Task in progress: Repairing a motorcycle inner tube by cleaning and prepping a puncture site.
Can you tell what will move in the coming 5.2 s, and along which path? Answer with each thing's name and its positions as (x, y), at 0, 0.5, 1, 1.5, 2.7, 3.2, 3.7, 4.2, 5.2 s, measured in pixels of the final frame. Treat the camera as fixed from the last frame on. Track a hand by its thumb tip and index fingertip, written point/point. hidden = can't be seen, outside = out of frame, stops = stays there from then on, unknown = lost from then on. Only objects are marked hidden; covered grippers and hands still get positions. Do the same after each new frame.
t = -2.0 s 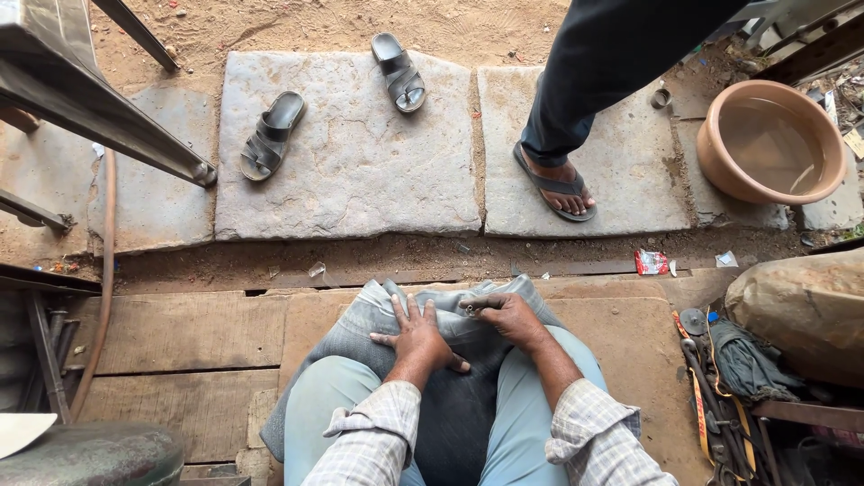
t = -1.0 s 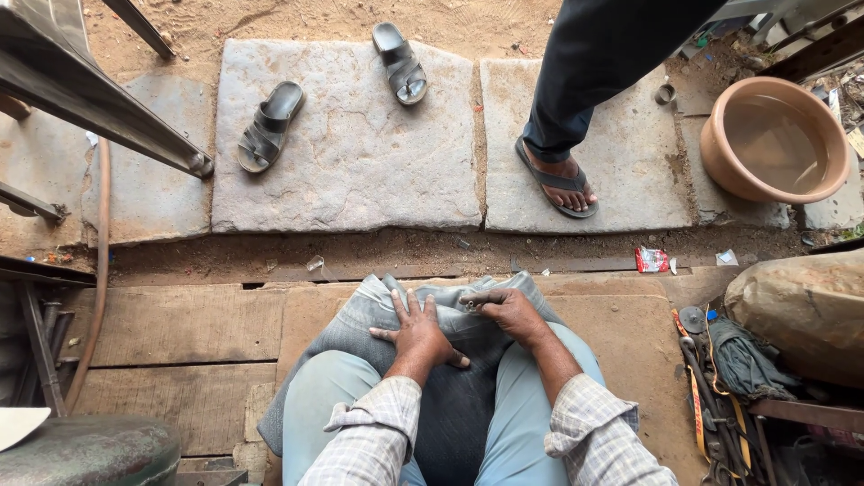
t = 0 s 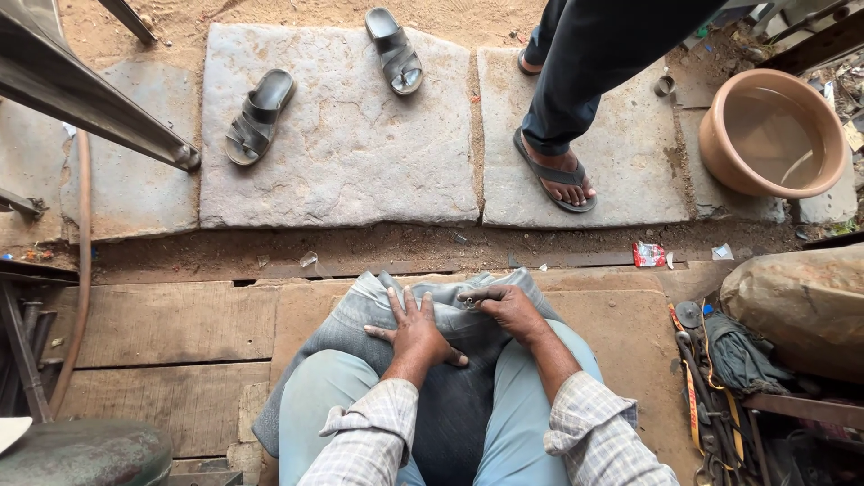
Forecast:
right hand: (479, 307)/(464, 297) (477, 307)/(464, 299) (478, 307)/(465, 300) (477, 313)/(462, 303) (474, 320)/(461, 313) (475, 321)/(464, 314) stops

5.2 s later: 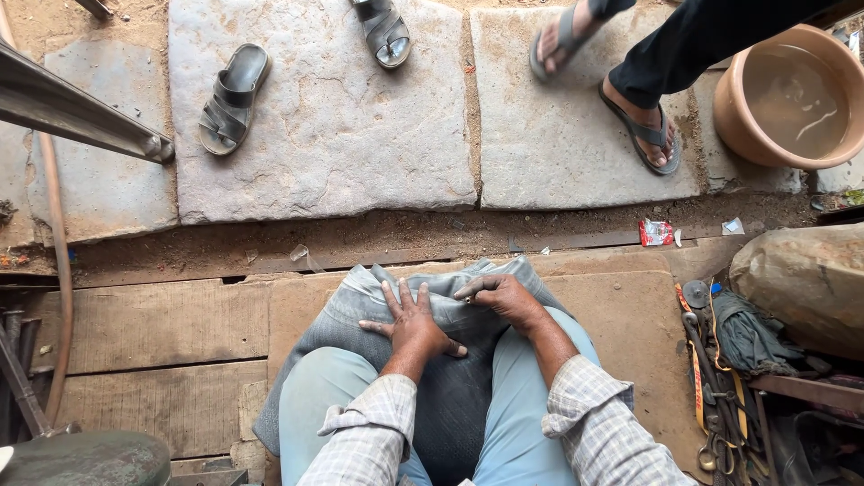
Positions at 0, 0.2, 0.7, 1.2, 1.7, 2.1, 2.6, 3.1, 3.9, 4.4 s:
left hand: (465, 357)/(420, 286) (465, 357)/(420, 286) (465, 358)/(420, 287) (465, 357)/(422, 287) (463, 379)/(420, 288) (462, 392)/(418, 291) (462, 396)/(421, 294) (465, 391)/(423, 291) (464, 390)/(424, 290) (457, 390)/(418, 292)
right hand: (476, 301)/(461, 295) (477, 302)/(461, 295) (476, 302)/(461, 295) (478, 306)/(462, 295) (490, 320)/(463, 294) (490, 317)/(464, 291) stops

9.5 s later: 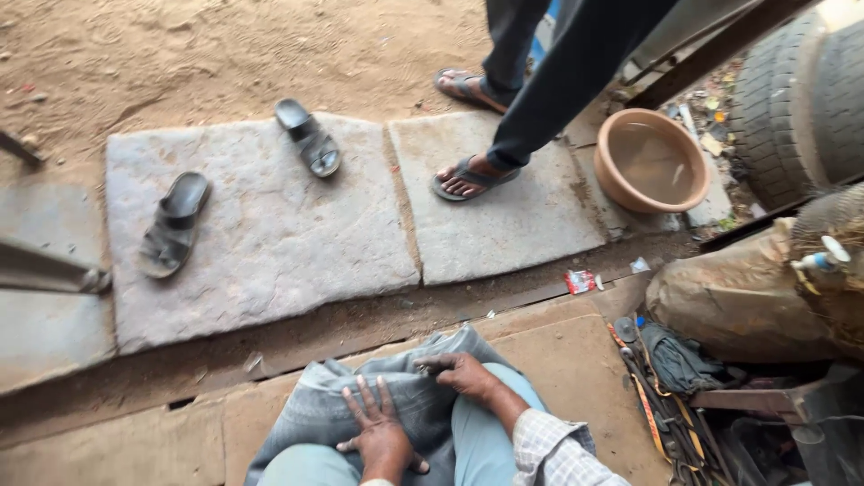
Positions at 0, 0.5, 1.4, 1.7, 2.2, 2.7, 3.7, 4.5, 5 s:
grey rubber inner tube: (400, 414) (401, 420) (398, 428) (399, 426) (390, 430) (389, 432) (387, 430) (398, 424) (400, 424)

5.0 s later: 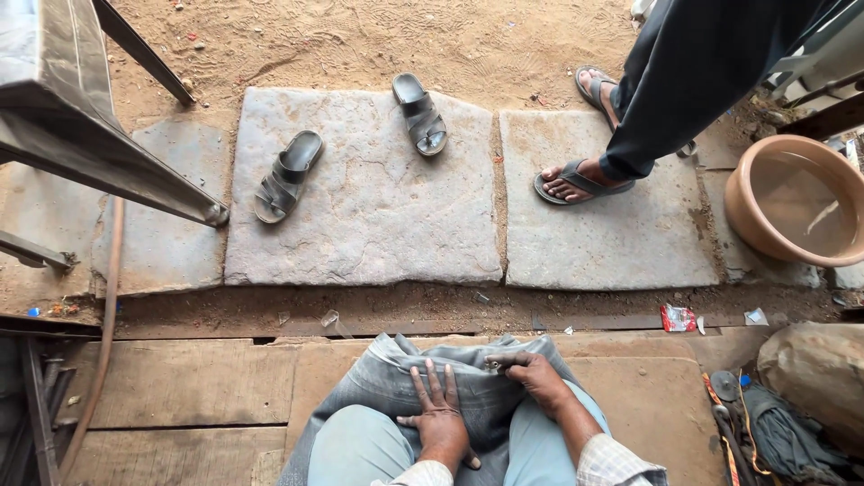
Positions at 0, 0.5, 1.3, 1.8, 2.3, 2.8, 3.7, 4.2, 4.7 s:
left hand: (479, 467)/(444, 364) (478, 467)/(443, 365) (479, 465)/(444, 365) (477, 447)/(451, 363) (454, 388)/(454, 370) (460, 392)/(455, 372) (437, 410)/(450, 378) (432, 409)/(447, 378) (442, 403)/(446, 376)

